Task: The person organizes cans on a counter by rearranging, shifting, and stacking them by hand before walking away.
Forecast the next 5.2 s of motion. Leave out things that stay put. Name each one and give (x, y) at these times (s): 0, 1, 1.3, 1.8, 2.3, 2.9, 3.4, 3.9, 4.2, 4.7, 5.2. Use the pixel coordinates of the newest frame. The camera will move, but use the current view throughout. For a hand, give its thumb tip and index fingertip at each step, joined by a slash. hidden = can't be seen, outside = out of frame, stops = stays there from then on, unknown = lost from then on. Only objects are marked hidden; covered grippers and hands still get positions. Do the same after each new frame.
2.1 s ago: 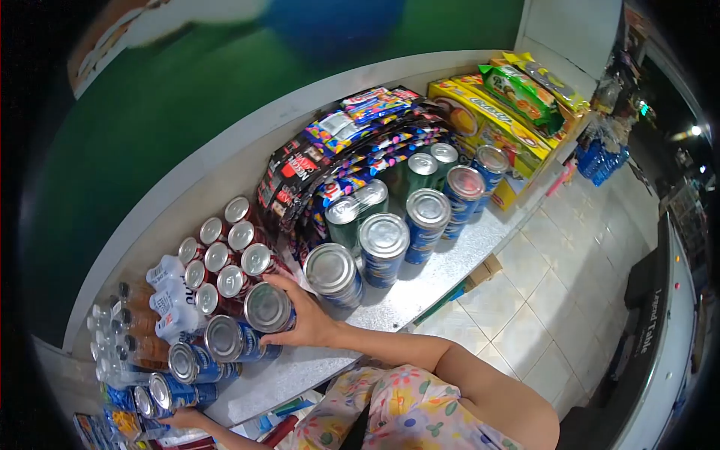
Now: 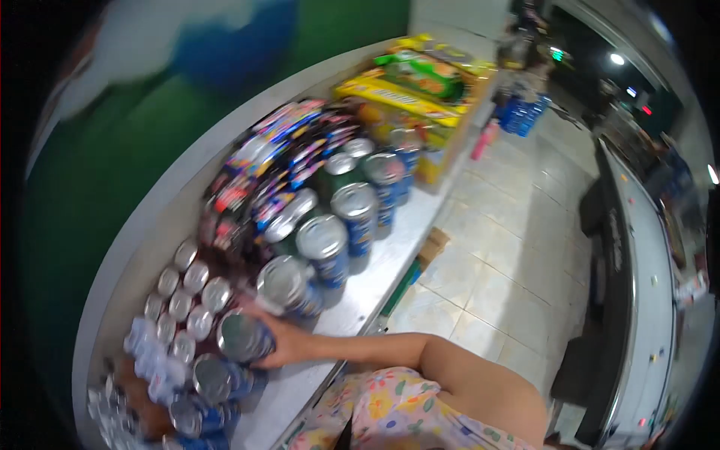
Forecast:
blue can with silver lid: (193, 415) (193, 415) (193, 415) (193, 415) (193, 415) (193, 415) (191, 415) (246, 434) (242, 429) stops
blue can with silver lid: (217, 378) (217, 378) (217, 378) (217, 378) (217, 378) (217, 378) (217, 378) (217, 378) (217, 378) (217, 378) (263, 403)
right hand: (260, 368)/(245, 307) (238, 443)/(219, 428) outside/(177, 436) outside outside/(210, 436) outside/(215, 440) (197, 435)/(186, 394) outside/(240, 416) (246, 448)/(237, 410) (229, 409)/(223, 374) (267, 417)/(256, 384)

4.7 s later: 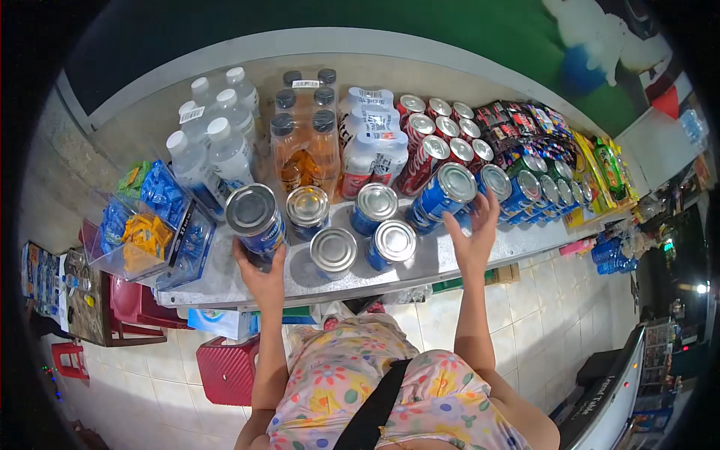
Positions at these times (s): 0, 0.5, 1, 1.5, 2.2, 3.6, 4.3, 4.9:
blue can with silver lid: (450, 189) (472, 234) (441, 236) stops
blue can with silver lid: (492, 186) (492, 186) (492, 186) (492, 186) (497, 241) hidden (478, 229) (478, 229)
blue can with silver lid: (523, 190) (523, 190) (523, 190) (523, 190) (523, 190) (539, 206) (518, 227) (506, 223)
right hand: (447, 214)/(483, 189) (452, 249)/(495, 216) (423, 255)/(453, 219) (492, 213)/(524, 186) (484, 265)/(505, 220) (490, 233)/(496, 211) (543, 222)/(543, 214) (542, 197)/(559, 178)

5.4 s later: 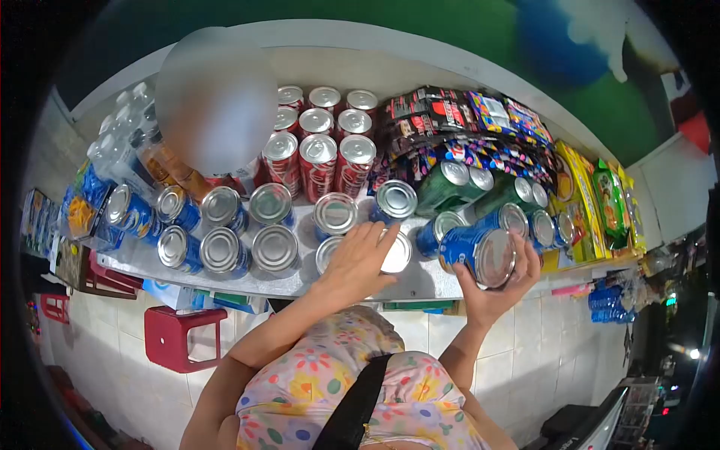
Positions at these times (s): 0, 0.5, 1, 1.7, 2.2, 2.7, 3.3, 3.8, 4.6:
blue can with silver lid: (481, 254) (457, 272) (426, 263) stops
blue can with silver lid: (510, 222) (510, 222) (510, 222) (508, 227) (509, 277) (468, 257) (468, 257) (468, 257) (474, 258)
right hand: (450, 262)/(521, 242) (435, 269)/(479, 260) (404, 271)/(447, 245) (486, 228)/(530, 224) (487, 279)/(529, 274) (444, 263)/(486, 250) (518, 231)/(552, 232) (500, 259)/(531, 260) (454, 265)/(497, 250)

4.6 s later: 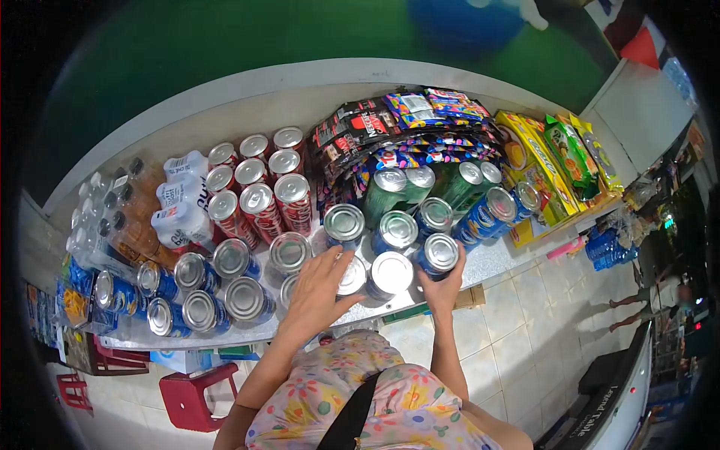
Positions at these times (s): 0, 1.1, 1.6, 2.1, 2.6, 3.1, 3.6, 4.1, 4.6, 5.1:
blue can with silver lid: (111, 292) (111, 292) (111, 292) (111, 292) (111, 292) (111, 292) (111, 292) (110, 294) (94, 313) (125, 323)
blue can with silver lid: (495, 209) (509, 214) (479, 253) (476, 251) (476, 251) (476, 251) (476, 251) (476, 251) (476, 251) hidden
blue can with silver lid: (523, 200) (523, 200) (523, 200) (522, 201) (532, 234) (514, 244) (512, 244) (499, 251) (499, 251) hidden
right hand: (420, 268)/(459, 241) (484, 214)/(528, 212) (458, 257)/(498, 249) (519, 213)/(546, 207) (517, 236)/(547, 233) (500, 251)/(524, 246) (497, 250)/(522, 247) (491, 271)/(516, 276) (475, 308)/(507, 300) (197, 314)/(191, 300)

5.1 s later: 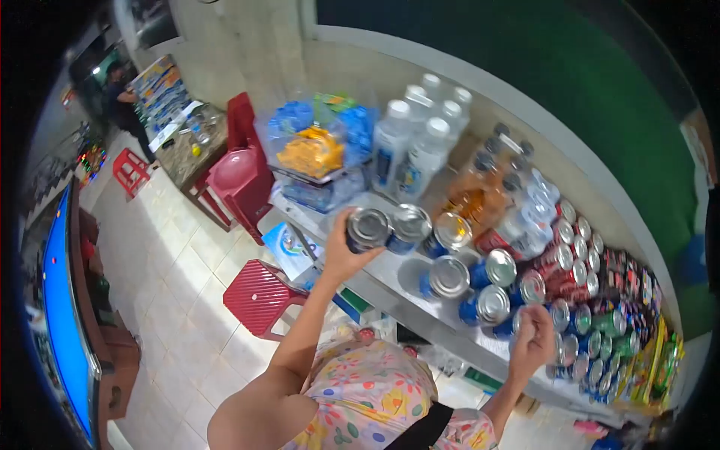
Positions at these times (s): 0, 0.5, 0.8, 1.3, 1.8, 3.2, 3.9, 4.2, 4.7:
blue can with silver lid: (367, 231) (368, 235) (374, 237) (400, 253) (400, 254) (394, 258) (393, 259) (399, 253) (401, 253)
blue can with silver lid: (444, 279) (444, 279) (444, 279) (440, 281) (445, 282) (422, 239) (420, 236) (452, 231) (468, 224)
blue can with silver lid: (407, 228) (406, 225) (411, 216) stops
left hand: (382, 250)/(353, 210) (379, 258)/(355, 211) (386, 264)/(364, 215) (408, 282)/(394, 228) stops
right hand: (525, 320)/(533, 309) (403, 250)/(402, 206) (412, 236)/(413, 199) (439, 271)/(446, 230) (427, 295)/(447, 256) (449, 243)/(470, 218) (413, 255)/(452, 212) (422, 244)/(471, 209) (441, 228)/(492, 213)

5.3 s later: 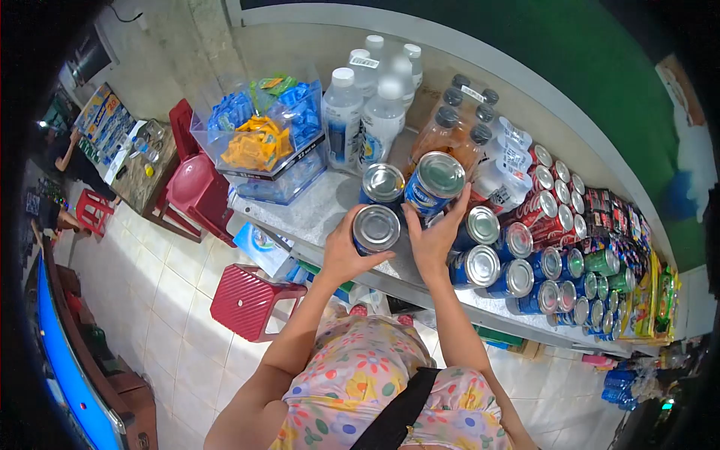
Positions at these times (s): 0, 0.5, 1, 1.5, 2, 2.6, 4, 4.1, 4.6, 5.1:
blue can with silver lid: (375, 231) (373, 176) (391, 167) (385, 169) (385, 173) (385, 174) (385, 175) stops
blue can with silver lid: (476, 268) (476, 268) (476, 268) (476, 268) (476, 268) (476, 268) (476, 268) (476, 268) (472, 265) (507, 243)
left hand: (389, 255)/(364, 206) (398, 203)/(359, 150) (408, 200)/(361, 154) (401, 206)/(357, 163) (399, 211)/(357, 167) (397, 212)/(355, 174) (396, 213)/(362, 179) (395, 212)/(365, 179) (394, 215)/(365, 186) (393, 215)/(365, 186)
right hand: (407, 207)/(466, 185) (403, 216)/(458, 191) (403, 215)/(456, 189) (398, 215)/(454, 189) (403, 213)/(454, 189) (405, 217)/(456, 189) (404, 228)/(448, 202) (408, 247)/(445, 221) (463, 267)/(501, 252) (483, 251)/(540, 235)

